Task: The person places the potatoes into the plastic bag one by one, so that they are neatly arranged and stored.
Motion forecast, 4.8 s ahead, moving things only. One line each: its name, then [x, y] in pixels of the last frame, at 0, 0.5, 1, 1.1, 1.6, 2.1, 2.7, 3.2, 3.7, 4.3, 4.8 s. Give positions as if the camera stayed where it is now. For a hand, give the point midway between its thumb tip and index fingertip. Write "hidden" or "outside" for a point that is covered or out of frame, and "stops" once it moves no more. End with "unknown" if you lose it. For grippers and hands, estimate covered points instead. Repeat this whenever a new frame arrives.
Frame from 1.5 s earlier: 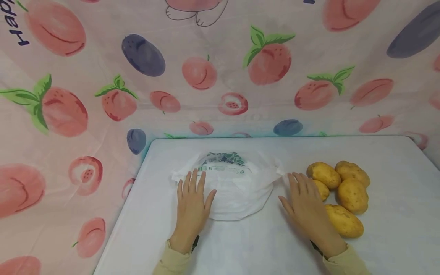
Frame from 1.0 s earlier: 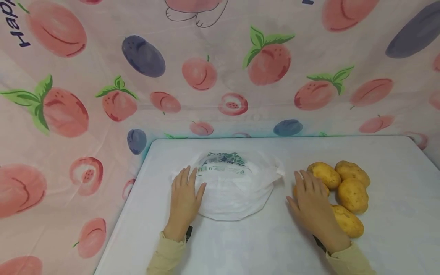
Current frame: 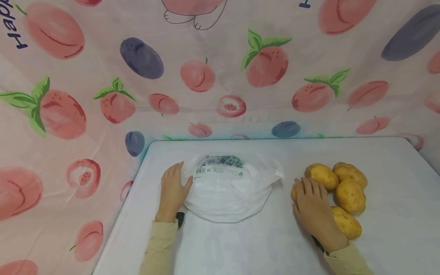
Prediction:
yellow potato: [308, 192] [308, 191] [307, 191] [307, 191] [307, 191] [302, 185] [292, 180] [276, 181] [262, 178] [246, 176] [232, 176]
right hand: [297, 192] [302, 188] [300, 189] [300, 191] [299, 192] [294, 186] [285, 181] [270, 182] [256, 180] [240, 178] [227, 178]

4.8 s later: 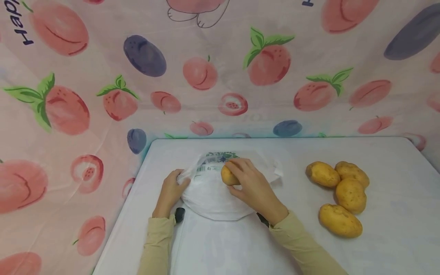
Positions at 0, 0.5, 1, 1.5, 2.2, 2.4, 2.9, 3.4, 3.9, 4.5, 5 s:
yellow potato: [233, 173] [223, 171] [217, 169] [213, 166] [208, 165] stops
right hand: [228, 176] [219, 172] [214, 170] [209, 168] [204, 164] [204, 165] [202, 165] [204, 166] [207, 167] [215, 170] [227, 170]

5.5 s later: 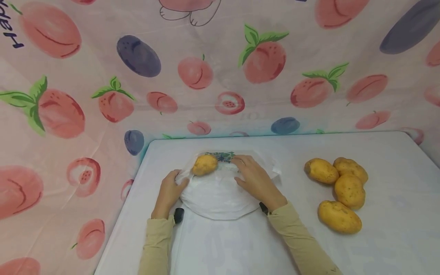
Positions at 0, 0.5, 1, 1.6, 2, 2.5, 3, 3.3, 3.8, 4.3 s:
right hand: [234, 169] [245, 168] [258, 166] [271, 164] [281, 166] [291, 166] [301, 164] [304, 164] [310, 163] [313, 166]

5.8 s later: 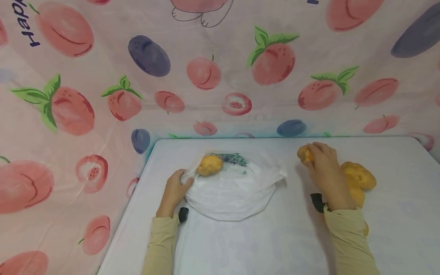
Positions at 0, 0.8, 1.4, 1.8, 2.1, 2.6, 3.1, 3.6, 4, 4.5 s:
yellow potato with a dark tip: [313, 156] [283, 151] [262, 154] [252, 158] [245, 162] [238, 166] [234, 168] stops
right hand: [307, 154] [280, 150] [259, 155] [248, 160] [242, 162] [234, 167] [230, 169] stops

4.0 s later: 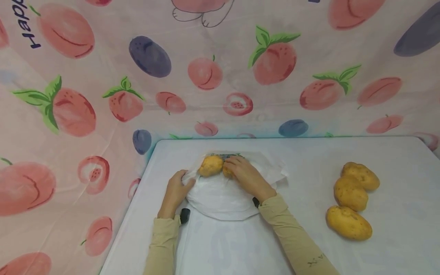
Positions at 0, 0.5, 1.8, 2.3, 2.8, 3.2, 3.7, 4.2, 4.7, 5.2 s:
right hand: [229, 169] [230, 170] [250, 172] [262, 176] [273, 178] [283, 180] [295, 187] [303, 194] [311, 200] [317, 208]

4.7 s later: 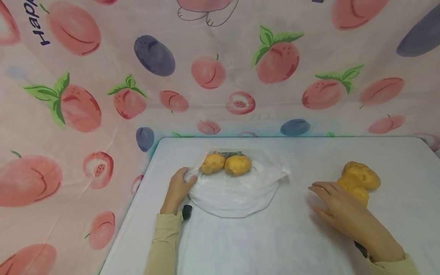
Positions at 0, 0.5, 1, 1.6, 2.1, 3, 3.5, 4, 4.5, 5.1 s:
long yellow potato: [353, 222] [353, 222] [353, 222] [348, 223] [347, 220] [330, 203] [318, 193] [305, 183] [293, 177] [278, 171]
right hand: [312, 198] [318, 206] [322, 214] [326, 221] [325, 218] [309, 202] [295, 190] [286, 183] [275, 178] [262, 171]

